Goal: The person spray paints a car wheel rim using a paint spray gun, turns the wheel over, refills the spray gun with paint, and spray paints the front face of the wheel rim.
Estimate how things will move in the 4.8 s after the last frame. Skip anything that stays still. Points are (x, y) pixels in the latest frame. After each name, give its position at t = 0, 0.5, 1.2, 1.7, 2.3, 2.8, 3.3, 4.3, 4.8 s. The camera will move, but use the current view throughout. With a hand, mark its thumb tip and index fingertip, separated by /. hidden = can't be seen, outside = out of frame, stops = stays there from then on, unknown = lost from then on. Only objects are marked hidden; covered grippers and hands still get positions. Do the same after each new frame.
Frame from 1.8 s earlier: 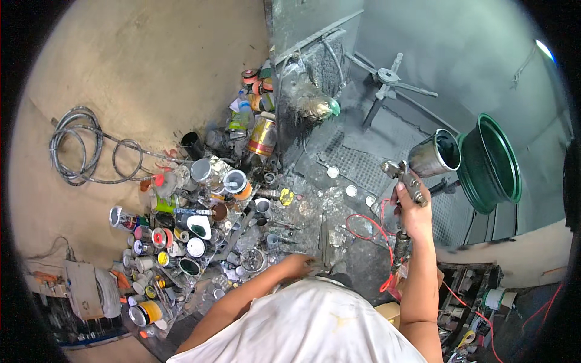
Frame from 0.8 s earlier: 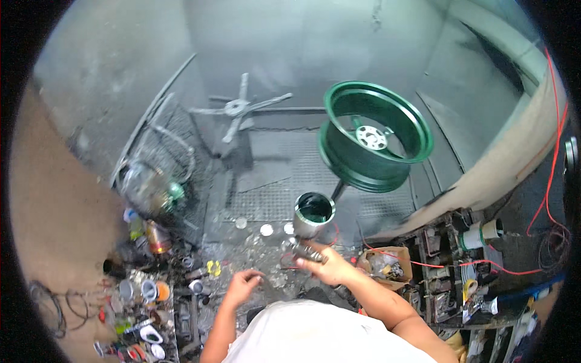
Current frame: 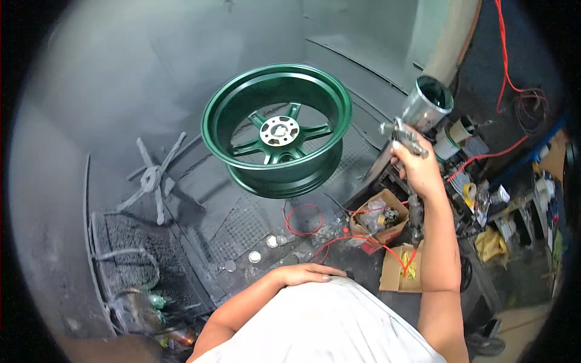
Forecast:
metal paint spray gun with cup: (411, 130) (356, 239) (385, 230) (410, 211) (409, 203) (376, 230) (379, 235) (399, 219) (374, 241)
left hand: (330, 280)/(343, 275) (260, 219)/(261, 215) (271, 198)/(265, 172) (246, 190)/(246, 170) (216, 170)/(214, 154) (265, 194)/(259, 173) (227, 183)/(226, 166) (243, 189)/(240, 170) (212, 169)/(208, 153)
right hand: (393, 144)/(394, 126) (342, 257)/(341, 237) (373, 250)/(372, 232) (395, 225)/(400, 207) (394, 216)/(399, 198) (363, 248)/(362, 228) (369, 256)/(366, 235) (385, 235)/(389, 216) (363, 260)/(361, 237)

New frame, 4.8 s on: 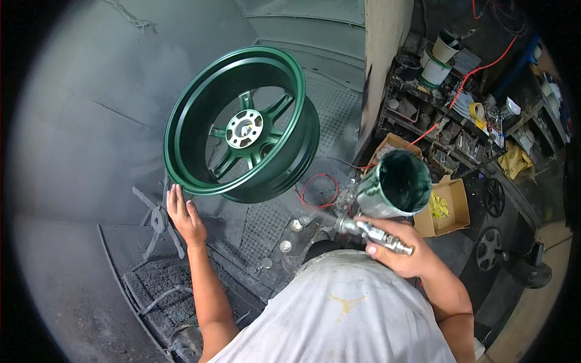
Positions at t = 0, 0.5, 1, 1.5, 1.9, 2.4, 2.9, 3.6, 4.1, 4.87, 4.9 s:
metal paint spray gun with cup: (378, 221) (376, 205) (406, 177) (386, 196) (372, 210) (409, 170) (396, 185) (378, 219) (301, 155) (300, 72) (301, 71)
left hand: (189, 200)/(179, 186) (235, 209)/(222, 189) (195, 207)/(187, 189) (221, 209)/(208, 189) (226, 211)/(214, 189) (206, 208)/(201, 190) (215, 205)/(203, 187) (300, 261)/(299, 253) (203, 218)/(217, 212) (204, 181)/(212, 180) (204, 184)/(212, 183)
right hand: (370, 250)/(361, 221) (368, 236)/(362, 209) (394, 200)/(392, 173) (374, 224)/(371, 193) (366, 240)/(358, 213) (398, 195)/(397, 169) (386, 213)/(381, 184) (381, 249)/(363, 226) (306, 204)/(288, 170) (297, 105)/(296, 92) (298, 102)/(297, 89)

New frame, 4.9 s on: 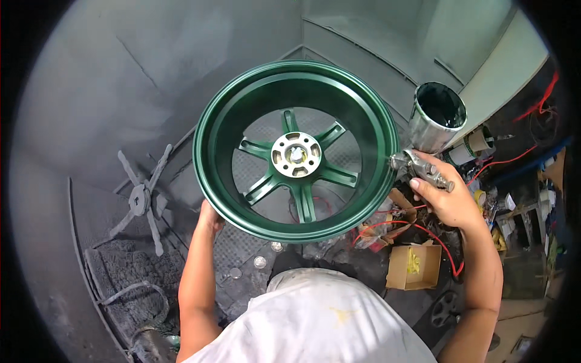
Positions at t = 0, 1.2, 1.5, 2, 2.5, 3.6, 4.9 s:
metal paint spray gun with cup: (425, 154) (420, 154) (417, 176) (421, 164) (374, 181) (393, 185) (374, 163)
left hand: (219, 188)/(228, 190) (297, 252)/(298, 243) (244, 225)/(249, 221) (299, 254)/(302, 244) (297, 245)/(297, 238) (265, 227)/(270, 224) (284, 247)/(290, 239)
right hand: (414, 185)/(406, 164) (415, 180)/(407, 158) (414, 209)/(403, 184) (415, 194)/(408, 168) (376, 222)/(355, 194) (400, 223)/(380, 200) (378, 206)/(357, 174)

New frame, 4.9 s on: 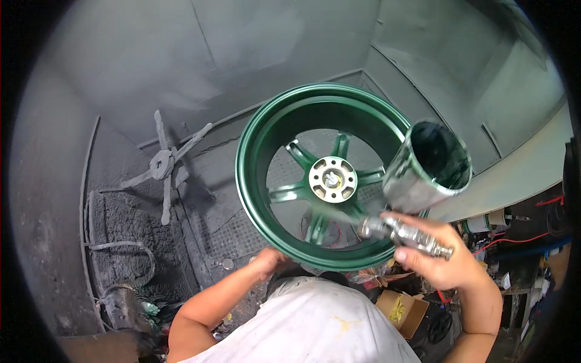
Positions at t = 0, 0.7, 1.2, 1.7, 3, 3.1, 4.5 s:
metal paint spray gun with cup: (407, 218) (426, 239) (404, 226) (430, 199) (438, 188) (443, 185) (425, 207)
left hand: (287, 260)/(295, 254) (301, 270)/(307, 258) (265, 226)/(270, 225) (258, 214)/(264, 215) (286, 256)/(290, 249) (285, 262)/(291, 253) (270, 234)/(277, 236)
right hand: (398, 258)/(388, 222) (419, 272)/(414, 246) (398, 260)/(383, 232) (411, 221)/(411, 195) (424, 213)/(420, 183) (429, 204)/(429, 179) (407, 230)/(406, 207)

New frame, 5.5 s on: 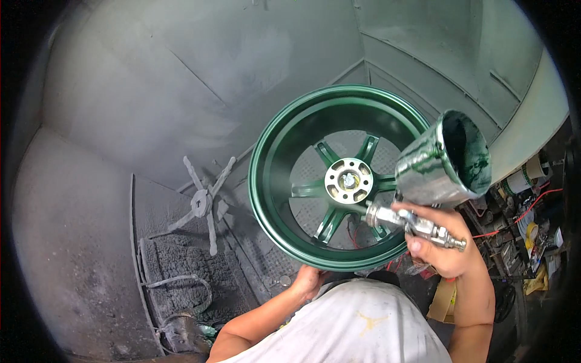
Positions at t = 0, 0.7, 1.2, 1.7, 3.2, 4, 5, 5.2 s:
metal paint spray gun with cup: (418, 205) (424, 193) (430, 189) (425, 189) (444, 161) (428, 199) (420, 209) (422, 170)
left hand: (324, 256)/(328, 253) (294, 236)/(300, 235) (299, 240)/(304, 239) (321, 258)/(328, 257) (323, 262)/(328, 256) (297, 235)/(303, 233) (308, 239)/(313, 237) (324, 255)/(324, 247)
right hand: (409, 247)/(397, 212) (415, 229)/(406, 195) (419, 221)/(415, 192) (414, 216)/(410, 190) (429, 189)/(426, 159) (417, 233)/(410, 202) (405, 255)/(394, 212) (412, 216)/(405, 171)

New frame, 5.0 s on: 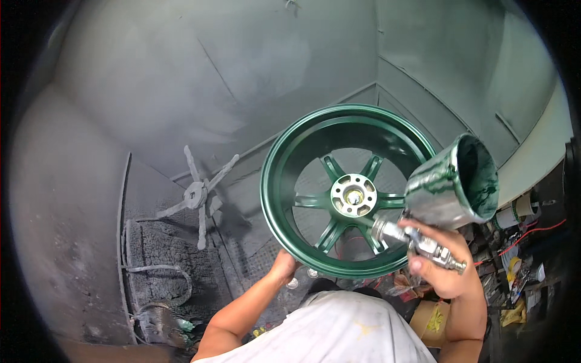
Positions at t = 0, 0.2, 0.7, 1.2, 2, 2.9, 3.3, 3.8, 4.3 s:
metal paint spray gun with cup: (428, 227) (435, 193) (369, 150) (494, 120) (521, 263) (419, 238) (444, 127) (475, 179) (458, 184)
left hand: (303, 246)/(308, 246) (317, 265)/(317, 257) (287, 227)/(291, 220) (352, 296)/(356, 285) (383, 299)/(389, 296) (334, 277)/(333, 262) (313, 262)/(314, 251) (306, 252)/(307, 242) (332, 279)/(334, 273)
right hand: (411, 266)/(404, 227) (422, 232)/(418, 192) (361, 194)/(354, 161) (483, 143)/(477, 125) (510, 301)/(510, 267) (411, 290)/(400, 245) (433, 164)/(428, 131) (460, 210)/(461, 173) (441, 211)/(445, 179)

